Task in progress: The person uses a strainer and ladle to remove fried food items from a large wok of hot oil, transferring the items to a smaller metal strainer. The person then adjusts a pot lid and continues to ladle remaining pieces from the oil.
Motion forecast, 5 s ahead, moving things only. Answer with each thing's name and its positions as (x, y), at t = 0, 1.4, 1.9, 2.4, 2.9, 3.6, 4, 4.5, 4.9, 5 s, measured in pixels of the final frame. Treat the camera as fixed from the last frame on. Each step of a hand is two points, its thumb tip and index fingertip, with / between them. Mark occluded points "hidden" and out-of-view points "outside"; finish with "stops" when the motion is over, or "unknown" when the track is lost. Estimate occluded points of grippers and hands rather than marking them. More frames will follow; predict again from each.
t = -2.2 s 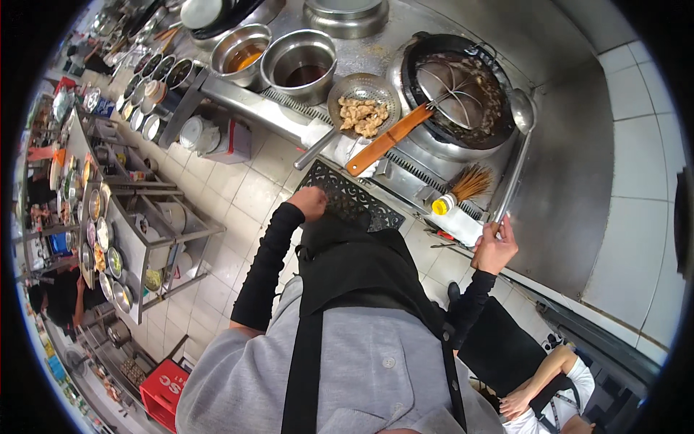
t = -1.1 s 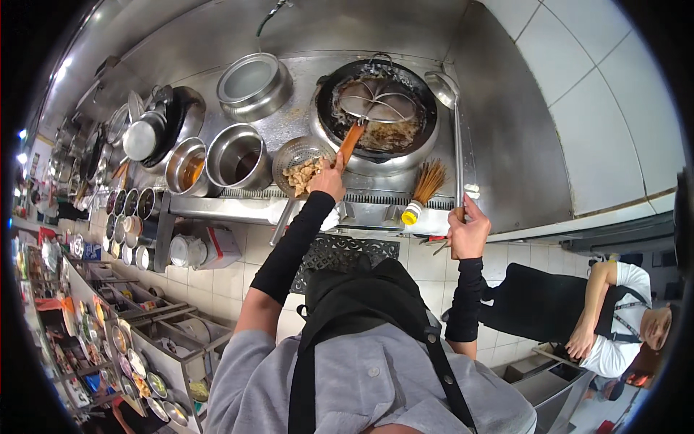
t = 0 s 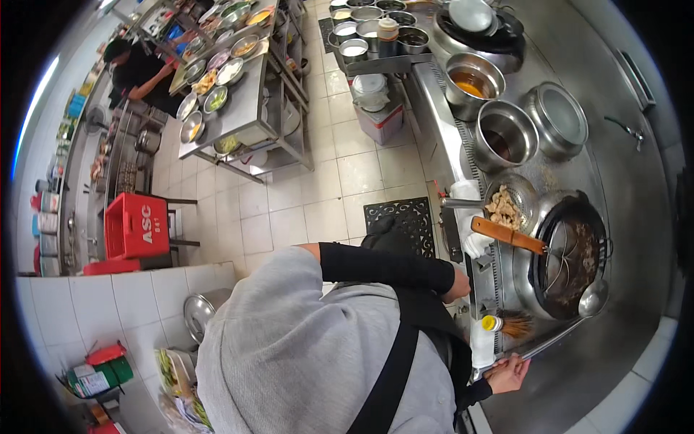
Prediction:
wooden-handled mesh strainer: (544, 250) (544, 250) (544, 250) (544, 250) (544, 250) (544, 250) (544, 250) (545, 247) (555, 268) (559, 270)
long steel ladle: (553, 340) (553, 345) (606, 332) (620, 360) (613, 327) (529, 184) (563, 230) (552, 326) (551, 314) (554, 313)
left hand: (446, 294)/(450, 291) (464, 322)/(474, 328) (514, 417)/(526, 413) outside/(539, 424) (497, 386)/(528, 412) (443, 260)/(467, 261) (461, 247)/(482, 251) (487, 224)/(518, 227) (503, 284)/(527, 263) (508, 299)/(529, 270)
right hand: (516, 351)/(528, 351) (507, 359)/(518, 360) (589, 324)/(586, 327) (603, 360)/(598, 361) (599, 318)/(597, 323) (524, 215)/(521, 217) (524, 262)/(539, 258) (523, 330)/(523, 329) (531, 314)/(533, 315) (533, 313)/(535, 314)

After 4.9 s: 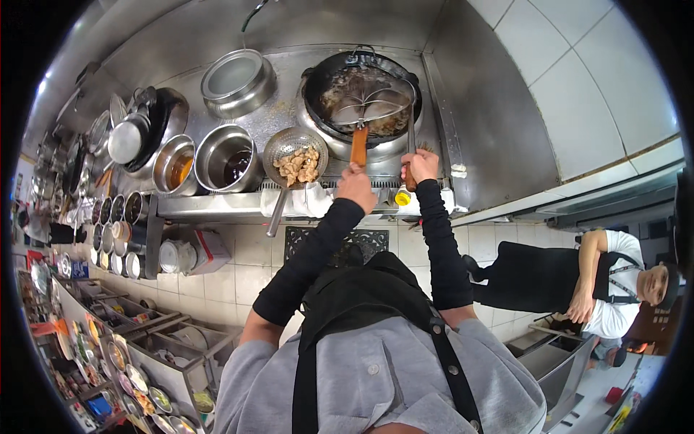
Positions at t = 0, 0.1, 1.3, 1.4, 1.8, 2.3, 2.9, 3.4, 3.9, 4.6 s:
wooden-handled mesh strainer: (361, 124) (365, 119) (363, 120) (364, 119) (367, 111) (365, 119) (363, 112) (288, 132) (184, 184) (204, 190)
long steel ladle: (411, 130) (410, 126) (413, 117) (408, 116) (418, 108) (423, 116) (431, 115) (369, 105) (267, 140) (249, 154)
batch of large fried meat pieces: hidden hidden (391, 106) (390, 103) (394, 95) (390, 97) (394, 87) (311, 88) (191, 138) (215, 149)
left hand: (364, 186)/(349, 156) (379, 183)/(356, 155) (342, 146)/(359, 138) (337, 148)/(356, 137) (338, 144)/(356, 132) (330, 162)/(347, 148) (316, 185)/(332, 165) (270, 253)/(278, 219) (235, 297)/(226, 268) (249, 281)/(242, 258)
right hand: (405, 154)/(408, 150) (404, 152)/(408, 147) (418, 145)/(418, 148) (415, 147)/(415, 149) (422, 142)/(425, 134) (431, 145)/(429, 137) (439, 153)/(439, 137) (397, 158)/(391, 135) (293, 158)/(292, 161) (258, 155)/(263, 156)

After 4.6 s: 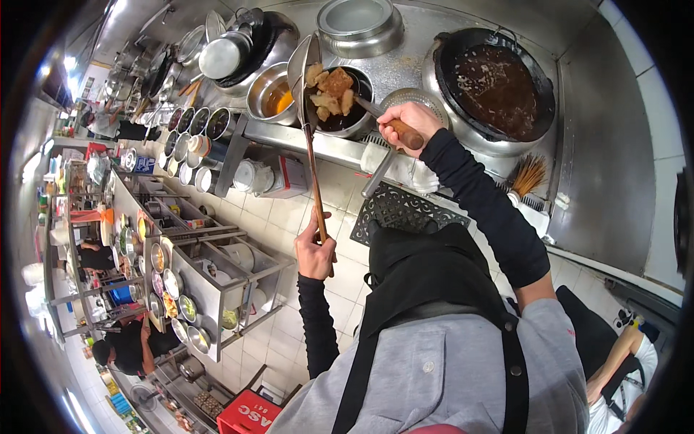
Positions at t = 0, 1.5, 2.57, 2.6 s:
wooden-handled mesh strainer: (308, 132) (476, 77) (503, 52) (498, 46)
long steel ladle: (371, 109) (563, 163) (539, 209) (539, 211)
batch of large fried meat pieces: (331, 91) (363, 112) stops
left hand: (329, 239)/(329, 212) (445, 135)/(453, 127) (471, 109)/(482, 87) (464, 105)/(472, 80)
right hand: (381, 113)/(386, 116) (541, 228)/(556, 210) (519, 251)/(531, 238) (518, 251)/(531, 238)

